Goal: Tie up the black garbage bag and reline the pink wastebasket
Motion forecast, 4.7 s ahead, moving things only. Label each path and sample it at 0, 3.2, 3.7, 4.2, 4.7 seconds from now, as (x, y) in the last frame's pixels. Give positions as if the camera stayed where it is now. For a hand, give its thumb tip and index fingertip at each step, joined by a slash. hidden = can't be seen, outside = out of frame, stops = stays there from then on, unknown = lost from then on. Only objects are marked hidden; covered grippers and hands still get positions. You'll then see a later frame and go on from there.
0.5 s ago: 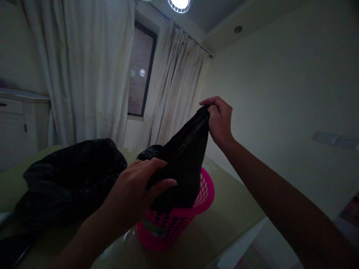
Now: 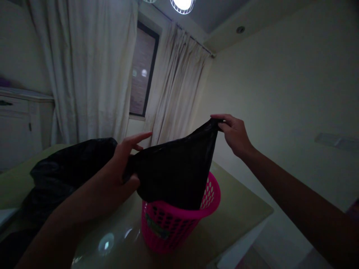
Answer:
black garbage bag with tie handles: (175, 172) (167, 177) (164, 176) (173, 183) (175, 185)
right hand: (218, 124)/(210, 117) (162, 150)/(156, 147) (151, 171)/(152, 155) (162, 162)/(162, 171) (162, 175)/(174, 182)

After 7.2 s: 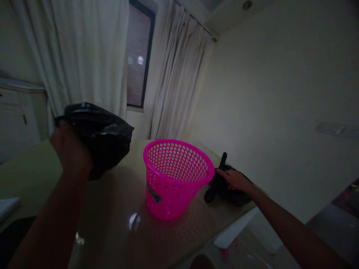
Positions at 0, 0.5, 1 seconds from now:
open black bin liner: (100, 138) (142, 137) (169, 137)
right hand: (218, 170)/(224, 179) (168, 144)/(170, 115) (203, 128)/(200, 130)

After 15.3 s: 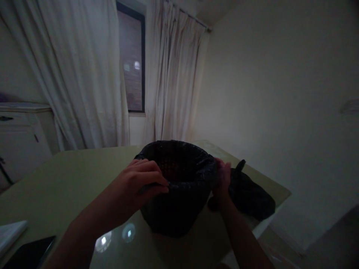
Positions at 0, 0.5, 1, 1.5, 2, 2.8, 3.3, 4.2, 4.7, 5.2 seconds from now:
black garbage bag with tie handles: (249, 194) (249, 194) (249, 194) (249, 194) (249, 194) (249, 194) (249, 194) (262, 142) (202, 134) (171, 169)
open black bin liner: (176, 184) (171, 190) (180, 186) (173, 162) (134, 128) (80, 139) (106, 180) (74, 187) stops
left hand: (166, 187)/(167, 189) (166, 169)/(170, 170) (167, 175)/(169, 177) (150, 157)/(150, 159) (88, 140)/(82, 134) (84, 143)/(73, 131) (97, 165)/(92, 171) (168, 185)/(157, 197) (177, 190)/(164, 202) (160, 177)/(160, 183)

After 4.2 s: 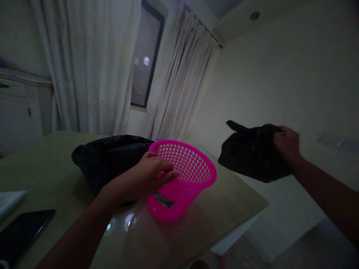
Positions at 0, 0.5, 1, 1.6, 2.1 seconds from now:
black garbage bag with tie handles: (255, 154) (211, 137) (191, 157) (192, 167) (188, 161)
left hand: (178, 175)/(167, 184) (185, 180)/(172, 188) (171, 167)/(171, 172) (175, 161)/(175, 152) (158, 150)/(156, 152)
right hand: (270, 132)/(262, 127) (221, 108)/(214, 106) (194, 141)/(183, 141) (184, 164)/(182, 158) (199, 150)/(199, 151)

